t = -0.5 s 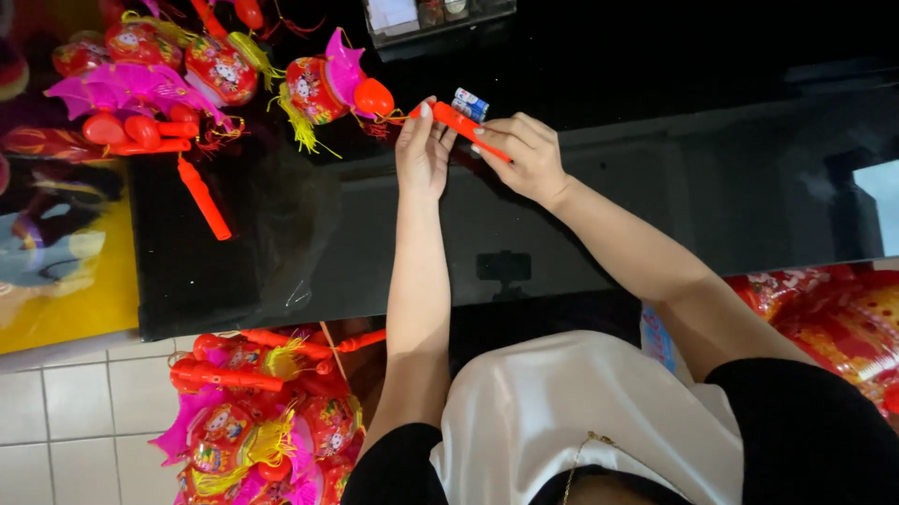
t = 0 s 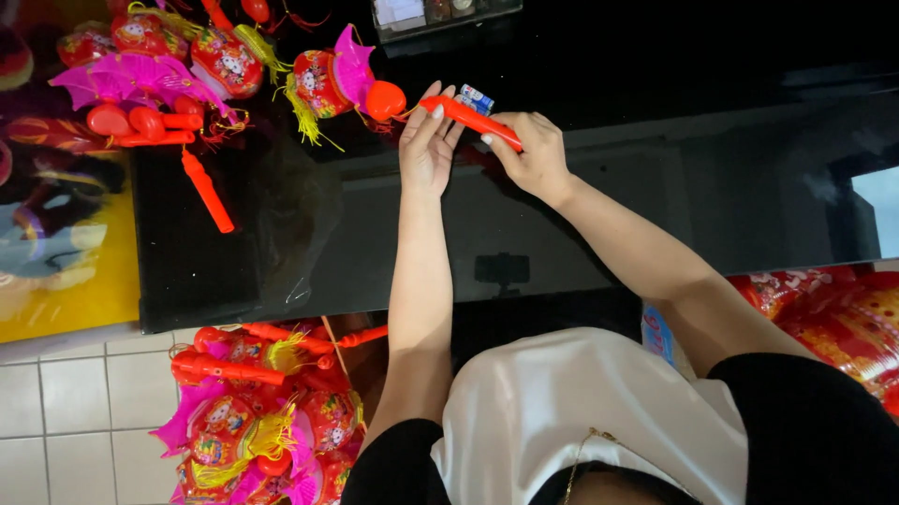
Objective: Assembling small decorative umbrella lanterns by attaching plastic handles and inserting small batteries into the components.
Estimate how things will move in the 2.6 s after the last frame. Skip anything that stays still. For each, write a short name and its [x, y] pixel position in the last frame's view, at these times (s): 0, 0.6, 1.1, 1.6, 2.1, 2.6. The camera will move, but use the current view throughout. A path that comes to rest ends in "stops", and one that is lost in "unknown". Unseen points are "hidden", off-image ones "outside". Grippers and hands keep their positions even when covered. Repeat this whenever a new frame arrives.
red lantern with pink umbrella top and yellow tassel: [334, 81] [331, 84] [342, 97] stops

